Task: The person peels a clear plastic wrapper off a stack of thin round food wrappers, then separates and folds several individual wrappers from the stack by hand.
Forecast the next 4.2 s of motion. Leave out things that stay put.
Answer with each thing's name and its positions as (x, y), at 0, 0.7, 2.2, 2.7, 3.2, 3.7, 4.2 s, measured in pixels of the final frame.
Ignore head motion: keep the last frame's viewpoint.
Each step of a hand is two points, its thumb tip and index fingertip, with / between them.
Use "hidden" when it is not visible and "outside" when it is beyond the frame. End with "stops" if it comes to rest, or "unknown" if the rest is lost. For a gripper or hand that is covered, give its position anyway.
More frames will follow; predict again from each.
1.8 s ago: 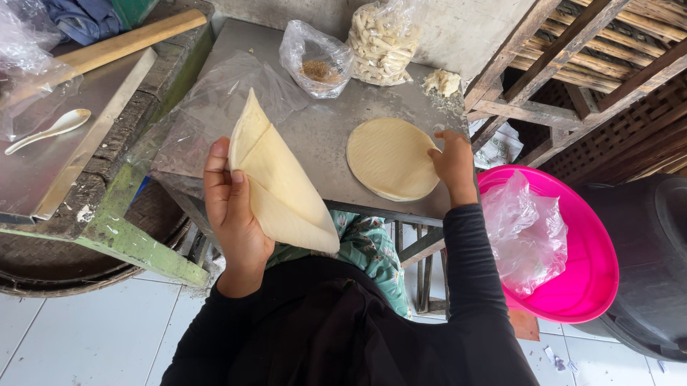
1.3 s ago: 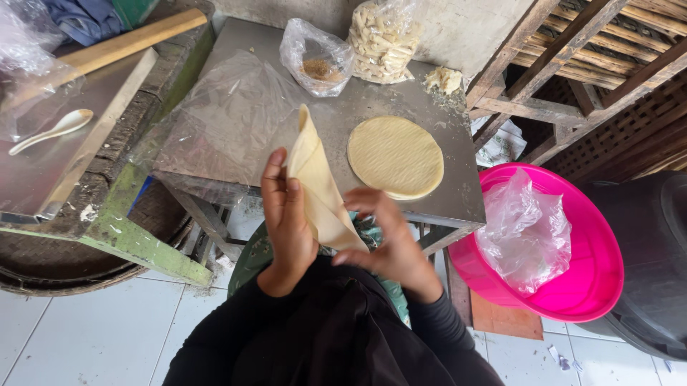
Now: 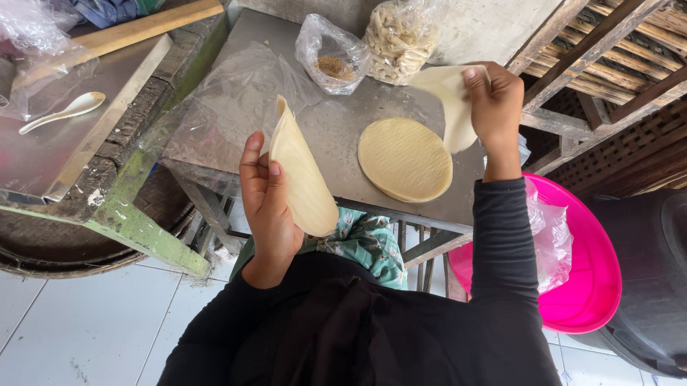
bunch of thin round dough wrappers: (301, 174) (301, 175) (304, 174) (307, 175) (322, 182) (357, 175) (360, 174)
thin round dough wrapper: (451, 102) (408, 106) (404, 158) (406, 159) stops
left hand: (273, 167)/(260, 137) (274, 169)/(262, 140) (280, 172)/(268, 141) (283, 172)/(272, 141) (299, 178)/(288, 146) (336, 201)/(331, 164) (347, 215)/(336, 179)
right hand: (472, 65)/(468, 81) (432, 65)/(420, 70) (438, 145)/(445, 146) (441, 147)/(449, 147) (448, 141)/(456, 140) (334, 241)/(353, 201) (345, 241)/(363, 205)

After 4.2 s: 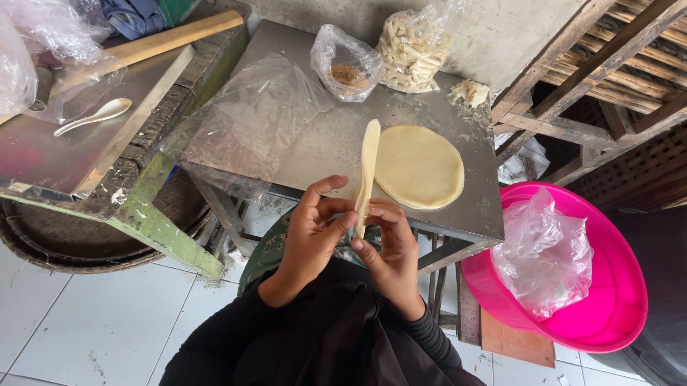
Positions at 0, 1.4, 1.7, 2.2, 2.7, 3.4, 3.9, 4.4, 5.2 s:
bunch of thin round dough wrappers: (367, 177) (334, 201) (327, 180) (334, 198) (355, 211) (333, 225) (242, 226) (230, 224) (242, 229)
thin round dough wrapper: hidden hidden hidden hidden hidden (387, 222) (447, 230) (445, 141) (391, 127)
left hand: (353, 216)/(343, 181) (286, 232)/(264, 181) (357, 244)/(337, 198) (345, 222)/(306, 176) (368, 233)/(350, 186) (297, 207)/(279, 166) (171, 199)/(145, 165) (181, 205)/(158, 167) (204, 204)/(179, 166)
right hand: (350, 241)/(369, 207) (380, 232)/(387, 219) (354, 233)/(358, 223) (369, 229)/(364, 225) (388, 251)/(389, 225) (425, 195)/(412, 193) (530, 201)/(516, 195) (503, 97)/(497, 89) (417, 79)/(414, 78)

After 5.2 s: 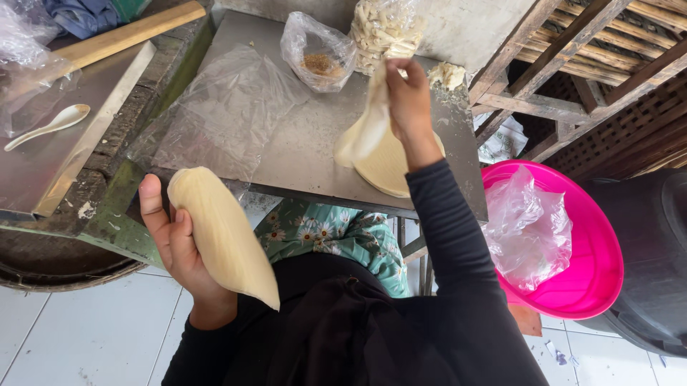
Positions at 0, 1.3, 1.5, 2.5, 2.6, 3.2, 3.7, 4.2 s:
bunch of thin round dough wrappers: (223, 236) (238, 233) (243, 233) (331, 222) (330, 221) (329, 228) (334, 229) (316, 218)
thin round dough wrapper: (370, 118) (396, 154) stops
left hand: (179, 214)/(148, 176) (205, 211)/(179, 173) (209, 212)/(184, 175) (341, 227)/(318, 185) (341, 226)/(318, 185) (333, 223)/(310, 188) (336, 229)/(316, 192) (334, 239)/(321, 196)
right hand: (392, 67)/(389, 66) (440, 158)/(451, 152) (439, 158)/(450, 152) (343, 247)/(349, 220) (344, 247)/(348, 221) (343, 241)/(343, 226) (347, 229)/(342, 226) (360, 208)/(356, 211)

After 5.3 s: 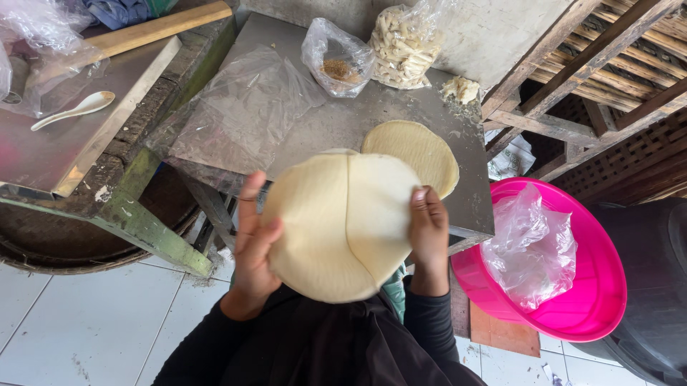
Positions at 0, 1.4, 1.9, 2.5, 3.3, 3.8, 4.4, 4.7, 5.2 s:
bunch of thin round dough wrappers: (309, 231) (251, 229) (261, 234) (265, 236) (339, 255) (338, 254) (335, 239) stops
thin round dough wrapper: (381, 214) (408, 161) stops
left hand: (279, 223)/(263, 174) (232, 213)/(200, 169) (247, 216)/(217, 172) (256, 216)/(226, 174) (331, 228)/(317, 192) (342, 234)/(317, 192) (347, 246)/(329, 197) (344, 242)/(321, 196) (340, 234)/(311, 194)
right hand: (419, 188)/(406, 196) (448, 150)/(455, 151) (447, 152)/(455, 155) (447, 156)/(464, 151) (347, 241)/(346, 230) (351, 236)/(344, 236) (356, 223)/(352, 221) (347, 229)/(347, 229) (343, 235)/(342, 230)

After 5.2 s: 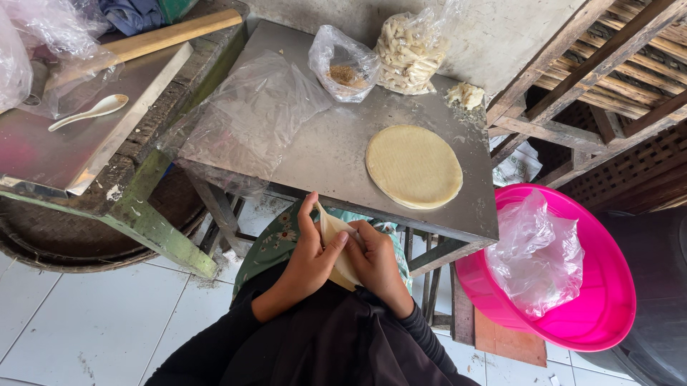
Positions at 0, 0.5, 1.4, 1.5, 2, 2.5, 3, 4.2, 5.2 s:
bunch of thin round dough wrappers: (335, 240) (324, 240) (238, 237) (200, 220) (230, 226) (230, 216) (236, 224) (313, 230) (337, 228)
thin round dough wrapper: hidden (357, 230) (505, 228) (558, 204) (403, 113) (408, 164) stops
left hand: (343, 234)/(315, 194) (320, 236)/(299, 188) (199, 208)/(168, 160) (189, 209)/(151, 163) (203, 205)/(169, 161) (214, 204)/(182, 161) (221, 205)/(191, 162) (315, 210)/(286, 169) (345, 228)/(316, 182)
right hand: (345, 235)/(345, 230) (367, 218)/(365, 214) (566, 203)/(562, 193) (562, 183)/(560, 173) (455, 107)/(443, 103) (447, 154)/(453, 153) (446, 159)/(458, 155) (419, 201)/(418, 193) (359, 237)/(351, 237)

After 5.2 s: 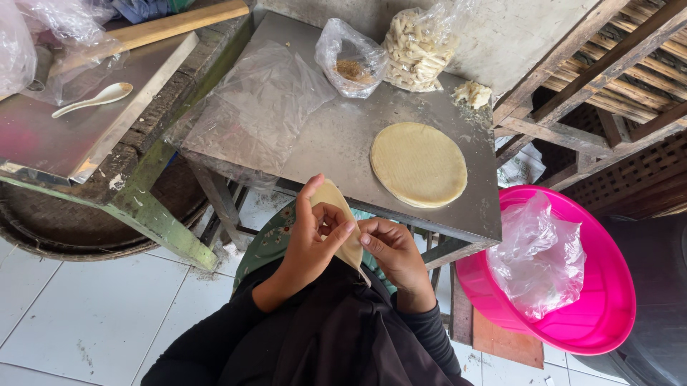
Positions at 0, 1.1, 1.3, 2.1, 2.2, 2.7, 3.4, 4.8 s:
bunch of thin round dough wrappers: (341, 225) (341, 235) (342, 235) (347, 246) (347, 246) (380, 224) (355, 238) (354, 229)
left hand: (349, 226)/(321, 178) (332, 218)/(327, 192) (334, 220)/(327, 191) (349, 234)/(337, 194) (351, 235)/(338, 194) (335, 230)/(325, 189) (338, 233)/(328, 200) (328, 220)/(314, 188)
right hand: (363, 235)/(355, 235) (345, 241)/(349, 233) (347, 239)/(352, 230) (356, 234)/(359, 234) (361, 232)/(362, 235) (416, 205)/(410, 210) (368, 222)/(365, 228) (390, 214)/(383, 217)

